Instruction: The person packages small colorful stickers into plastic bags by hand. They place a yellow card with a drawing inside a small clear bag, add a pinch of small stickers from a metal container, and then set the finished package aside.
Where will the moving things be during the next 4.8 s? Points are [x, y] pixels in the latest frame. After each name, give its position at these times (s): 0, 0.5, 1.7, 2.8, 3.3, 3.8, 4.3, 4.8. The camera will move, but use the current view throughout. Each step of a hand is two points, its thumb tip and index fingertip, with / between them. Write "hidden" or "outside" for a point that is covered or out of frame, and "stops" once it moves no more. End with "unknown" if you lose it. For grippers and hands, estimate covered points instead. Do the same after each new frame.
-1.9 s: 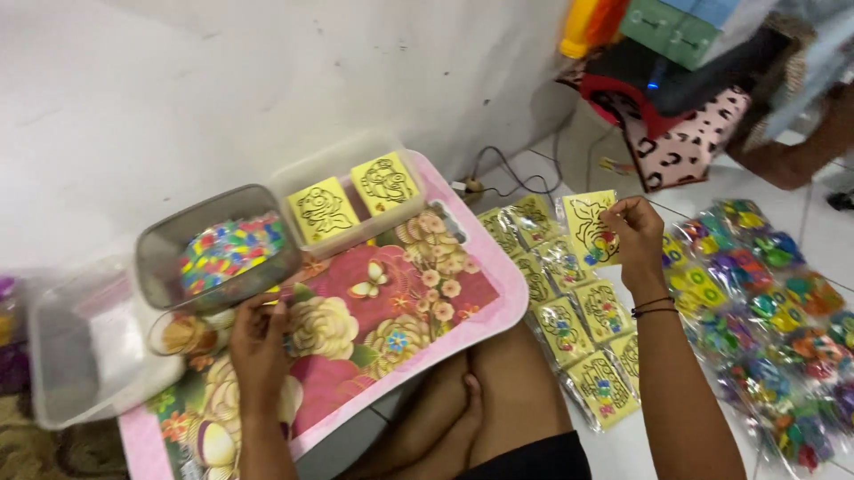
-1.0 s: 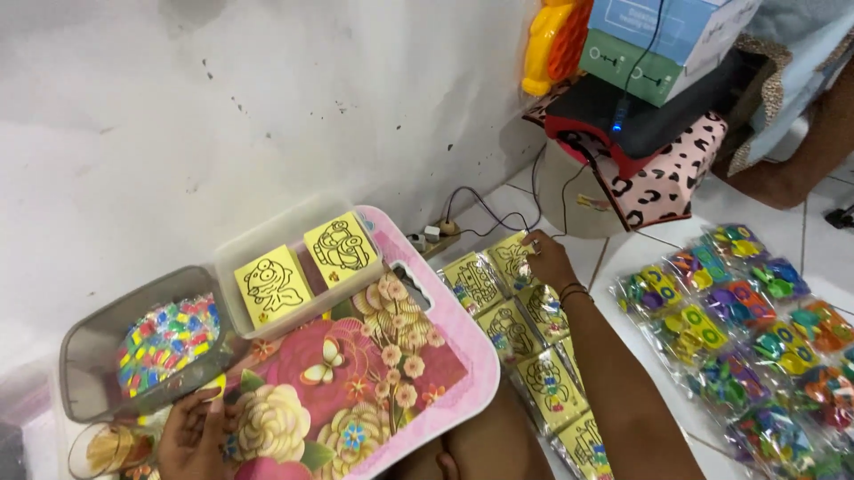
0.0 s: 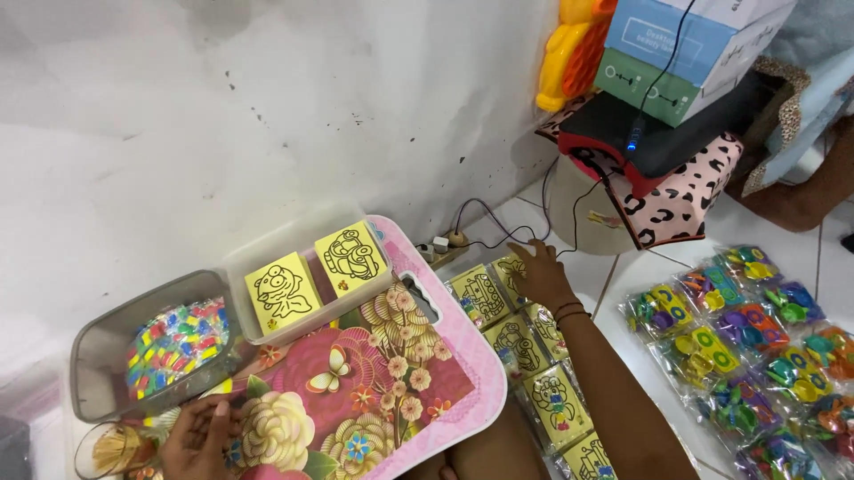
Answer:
packaged yellow fish card: [512, 276] [496, 311] stops
small clear plastic bag: hidden hidden outside outside [240, 445] [232, 447] [259, 420] [253, 430]
left hand: [223, 408]/[228, 402] [214, 415]/[222, 403] outside outside [180, 433]/[158, 390] [157, 421]/[161, 393] [233, 411]/[234, 387] [245, 409]/[237, 400]
right hand: [515, 275]/[511, 243] [398, 320]/[396, 320] [255, 387]/[254, 391] [255, 385]/[256, 390] [292, 346]/[253, 364] [260, 367]/[258, 369] [270, 361]/[274, 363] [266, 362]/[259, 364]

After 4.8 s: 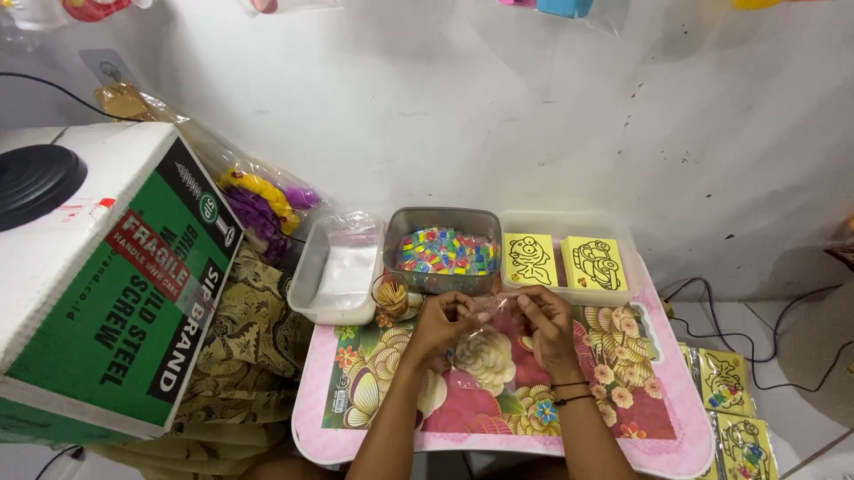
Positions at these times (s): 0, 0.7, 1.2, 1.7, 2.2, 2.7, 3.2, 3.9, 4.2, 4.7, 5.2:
yellow card with fish drawing: [530, 259] [530, 259] [530, 259] [530, 259] [530, 259] [530, 259] [530, 259] [524, 249] [528, 245] [590, 292] [580, 309]
left hand: [484, 321]/[476, 312] [485, 323]/[480, 293] [487, 329]/[483, 291] [484, 330]/[481, 292] stops
right hand: [522, 298]/[514, 296] [521, 299]/[515, 316] [545, 286]/[529, 307] [531, 298]/[516, 317] [549, 287]/[523, 293] [576, 272]/[567, 270] [548, 258]/[563, 272] [521, 264]/[549, 263] [533, 265]/[542, 234] [626, 286]/[626, 280] [612, 308]/[615, 292]

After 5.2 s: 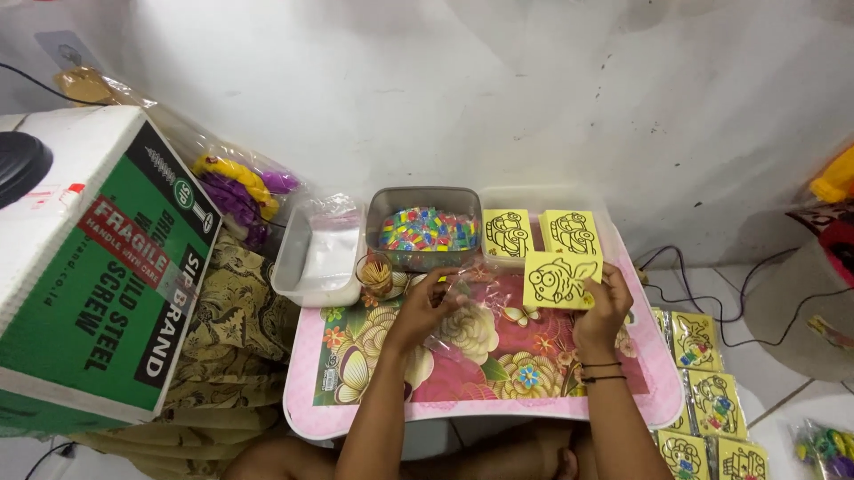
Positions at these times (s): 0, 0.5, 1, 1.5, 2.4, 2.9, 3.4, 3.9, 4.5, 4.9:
small clear plastic bag: [466, 307] [469, 310] [470, 319] [468, 336] [479, 328] [489, 297] [494, 298] [502, 284] stops
yellow card with fish drawing: [562, 280] [557, 264] [537, 280] [523, 292] [502, 311] [503, 290] [504, 295] [511, 283] stops
left hand: [464, 303]/[462, 272] [470, 309]/[468, 278] [468, 310]/[470, 280] [467, 313]/[475, 296] [463, 295]/[474, 285] [457, 294]/[464, 288] [459, 294]/[466, 279] [459, 290]/[463, 279] [460, 298]/[463, 268] [459, 290]/[456, 269]
right hand: [592, 277]/[595, 262] [584, 269]/[596, 254] [563, 274]/[571, 258] [546, 283]/[552, 260] [522, 306]/[527, 282] [537, 292]/[540, 274] [538, 291]/[538, 300] [546, 282]/[544, 294] stops

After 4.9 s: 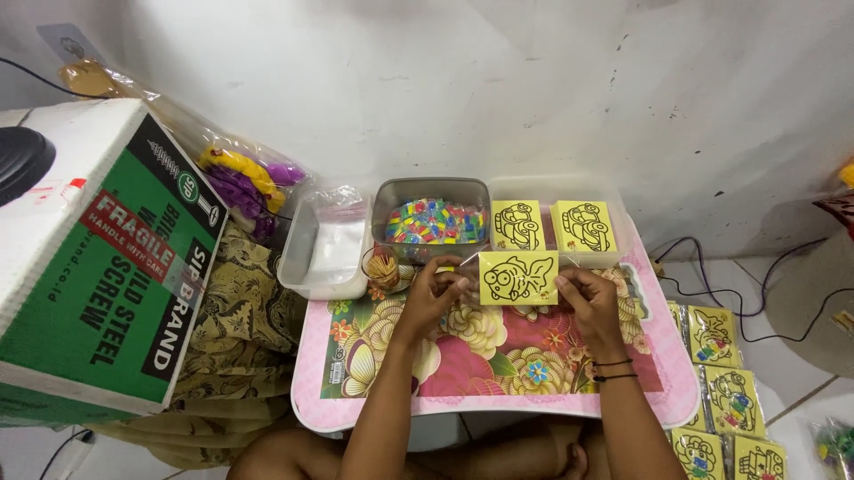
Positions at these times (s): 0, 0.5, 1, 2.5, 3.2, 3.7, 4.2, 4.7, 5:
small clear plastic bag: [512, 279] [512, 284] [510, 282] [485, 284] [470, 285] [470, 282] [474, 281] [482, 282] [490, 283]
yellow card with fish drawing: [518, 279] [508, 284] [500, 284] [472, 286] stops
pinch of colorful stickers: hidden hidden hidden hidden hidden hidden [443, 209] [547, 218] [563, 274]
left hand: [465, 283]/[462, 262] [474, 301]/[474, 292] [475, 298]/[475, 286] [447, 287]/[455, 281] [446, 284]/[455, 278] [446, 284]/[455, 281] [442, 281]/[450, 284] [446, 284]/[451, 283] [451, 282]/[457, 284]
right hand: [559, 278]/[553, 287] [548, 286]/[544, 288] [542, 289]/[540, 283] [521, 220]/[522, 218] [387, 212]/[399, 232] [393, 218]/[410, 243] [428, 221]/[422, 204] [560, 224]/[559, 211] [583, 279]/[578, 264]

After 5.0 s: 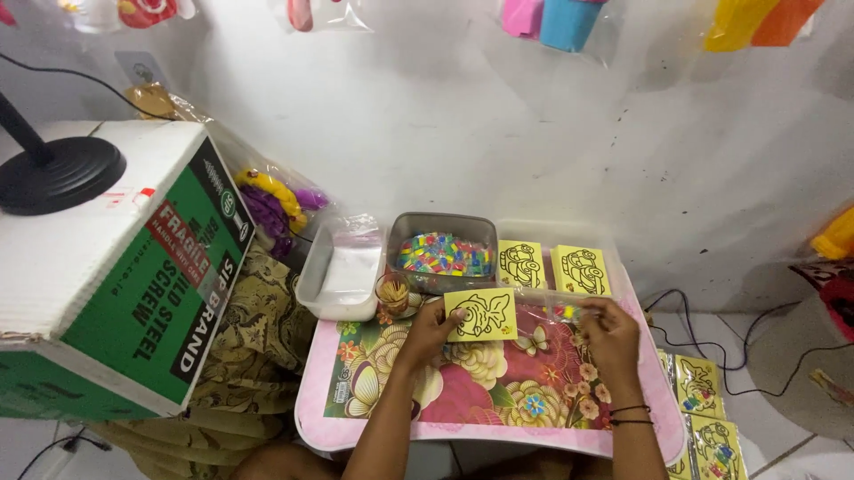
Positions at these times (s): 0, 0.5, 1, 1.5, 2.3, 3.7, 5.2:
small clear plastic bag: [500, 316] [501, 320] [501, 325] [501, 331] [507, 340] [495, 322] [480, 336]
yellow card with fish drawing: [480, 315] [487, 320] [489, 323] [491, 329] [497, 337] [482, 321] [478, 336]
pinch of colorful stickers: [567, 312] [517, 313] [497, 325] [498, 319] [494, 320] [475, 302] hidden
left hand: [465, 312]/[469, 314] [476, 316]/[475, 322] [475, 318]/[477, 320] [480, 319]/[478, 323] [482, 320]/[477, 337] [464, 307]/[469, 310] [452, 313]/[461, 310]
right hand: [586, 319]/[582, 304] [541, 314]/[543, 300] [511, 328]/[528, 282] [502, 319]/[507, 315] [505, 328]/[503, 331] [591, 305]/[564, 320] [417, 303]/[407, 299]

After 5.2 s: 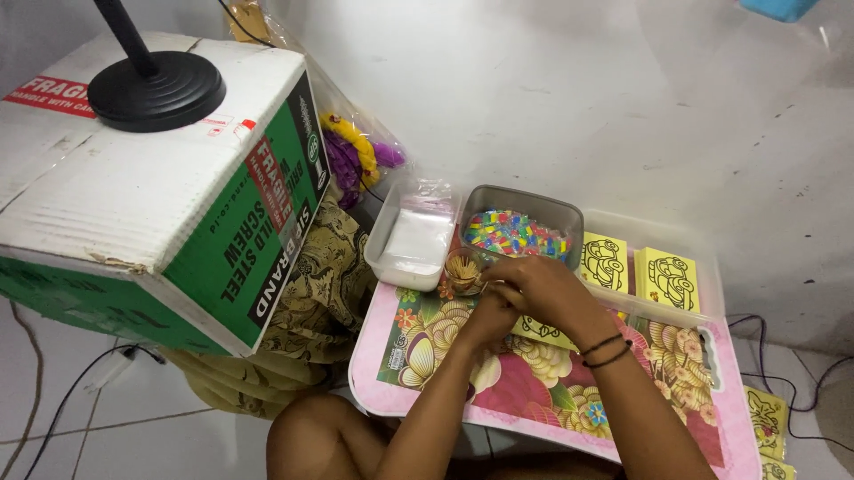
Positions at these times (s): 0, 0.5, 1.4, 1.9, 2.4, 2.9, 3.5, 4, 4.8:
small clear plastic bag: [547, 332] [566, 324] [577, 327] [571, 329] [575, 332] [570, 329] [574, 335] stops
yellow card with fish drawing: [544, 332] [551, 320] [560, 323] [557, 326] [561, 328] [558, 324] [562, 330] stops
pinch of colorful stickers: hidden [544, 297] [555, 306] [552, 305] [556, 307] stops
left hand: [520, 303]/[529, 301] [533, 304]/[538, 305] [539, 302]/[544, 310] [538, 306]/[542, 309] [552, 330]/[549, 314] [548, 325]/[545, 311] [551, 330]/[550, 313] stops
right hand: [497, 288]/[485, 281] [646, 316]/[637, 306] [598, 336]/[603, 324] [576, 334]/[580, 328] [571, 336]/[579, 331] [579, 335]/[583, 327] [582, 347]/[583, 339] [580, 345]/[573, 334] [583, 340]/[579, 321]

